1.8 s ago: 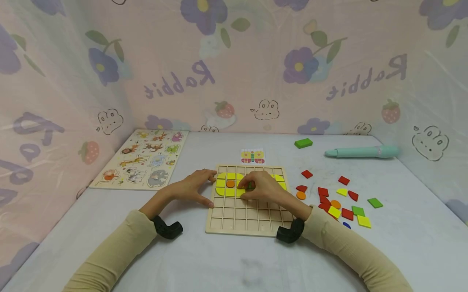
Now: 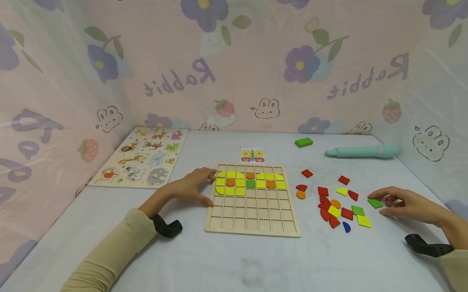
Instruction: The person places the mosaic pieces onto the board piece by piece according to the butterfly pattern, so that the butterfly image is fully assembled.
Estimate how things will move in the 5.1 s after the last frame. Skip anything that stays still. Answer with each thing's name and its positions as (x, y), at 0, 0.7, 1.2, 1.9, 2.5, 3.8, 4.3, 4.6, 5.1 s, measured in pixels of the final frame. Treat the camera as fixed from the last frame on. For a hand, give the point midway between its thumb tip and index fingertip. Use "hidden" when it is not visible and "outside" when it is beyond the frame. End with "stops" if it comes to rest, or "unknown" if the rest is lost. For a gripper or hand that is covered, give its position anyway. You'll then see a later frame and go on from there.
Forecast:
green square tile: (376, 203) (356, 191) (277, 182) (252, 191) stops
yellow square tile: (364, 221) (364, 221) (364, 221) (364, 221) (364, 221) (363, 220) (361, 217) (357, 212) (352, 204)
green square tile: (358, 210) (358, 210) (358, 210) (358, 210) (358, 210) (358, 210) (355, 207) (350, 203) (346, 201)
right hand: (380, 206) (358, 194) (279, 185) (252, 193) (252, 194) (368, 217) (367, 219) (363, 214) (355, 206)

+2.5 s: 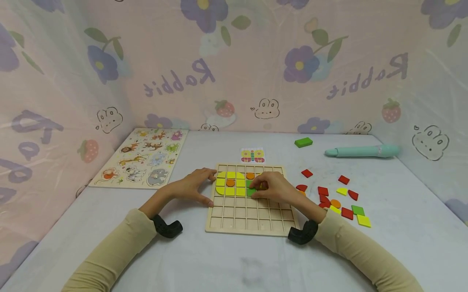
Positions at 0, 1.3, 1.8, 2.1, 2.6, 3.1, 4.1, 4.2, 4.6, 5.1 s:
yellow square tile: (364, 221) (363, 220) (361, 217) (357, 212) (352, 203) (281, 187) (262, 192) stops
green square tile: (358, 210) (358, 210) (355, 207) (350, 203) stops
right hand: (252, 194) (368, 217) (367, 219) (363, 213) (355, 206) (284, 188) (264, 193) (264, 193) (297, 183) (340, 210)

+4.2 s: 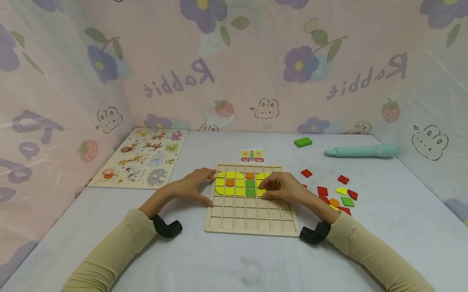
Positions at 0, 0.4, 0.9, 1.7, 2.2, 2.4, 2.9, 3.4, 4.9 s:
yellow square tile: (334, 208) (334, 208) (333, 210) (328, 206) (329, 208) (327, 202) (275, 187) (271, 193) (272, 193)
right hand: (263, 193) (296, 182) (340, 209) (334, 209) (333, 211) (330, 205) (277, 190) (273, 193) (340, 190)

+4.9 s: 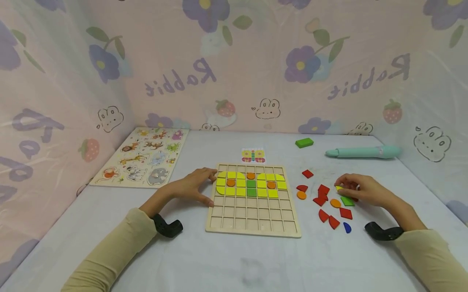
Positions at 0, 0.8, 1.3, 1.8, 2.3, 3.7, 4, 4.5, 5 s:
yellow quarter-circle tile: (339, 188) (341, 187) (339, 187) (285, 186) (283, 193) stops
red quarter-circle tile: (353, 196) (353, 196) (353, 196) (353, 196) (353, 196) (353, 196) (353, 196) (352, 195) (318, 178)
right hand: (342, 191) (342, 191) (340, 189) (289, 189) (284, 196) (340, 181) (355, 194) (358, 196) (323, 183)

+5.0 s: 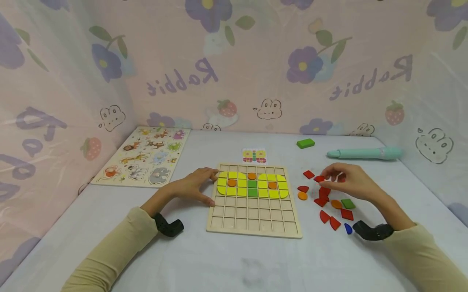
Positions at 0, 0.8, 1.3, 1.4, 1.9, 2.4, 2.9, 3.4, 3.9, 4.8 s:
red quarter-circle tile: (320, 178) (226, 196) (221, 199) stops
red square tile: (309, 174) (309, 174) (309, 174) (309, 174) (309, 174) (309, 174) (308, 174) (308, 173) (305, 172) (234, 198)
right hand: (324, 183) (229, 199) (223, 202) (223, 202) (219, 204) (219, 203) (272, 171) (312, 175) (308, 174) (234, 200)

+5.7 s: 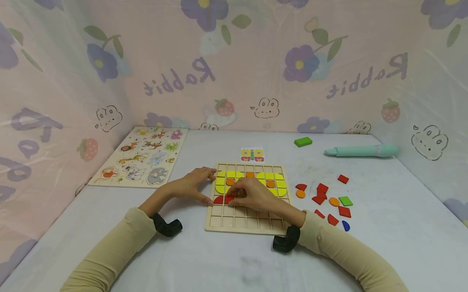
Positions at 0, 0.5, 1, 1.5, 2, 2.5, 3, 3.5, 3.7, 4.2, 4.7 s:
red square tile: (343, 179) (343, 179) (343, 179) (342, 178) (338, 175) (274, 179) (243, 198) stops
right hand: (229, 202) (229, 202) (294, 173) (343, 178) (339, 177) (275, 182) (241, 201) (240, 203) (242, 199) (314, 187) (348, 201)

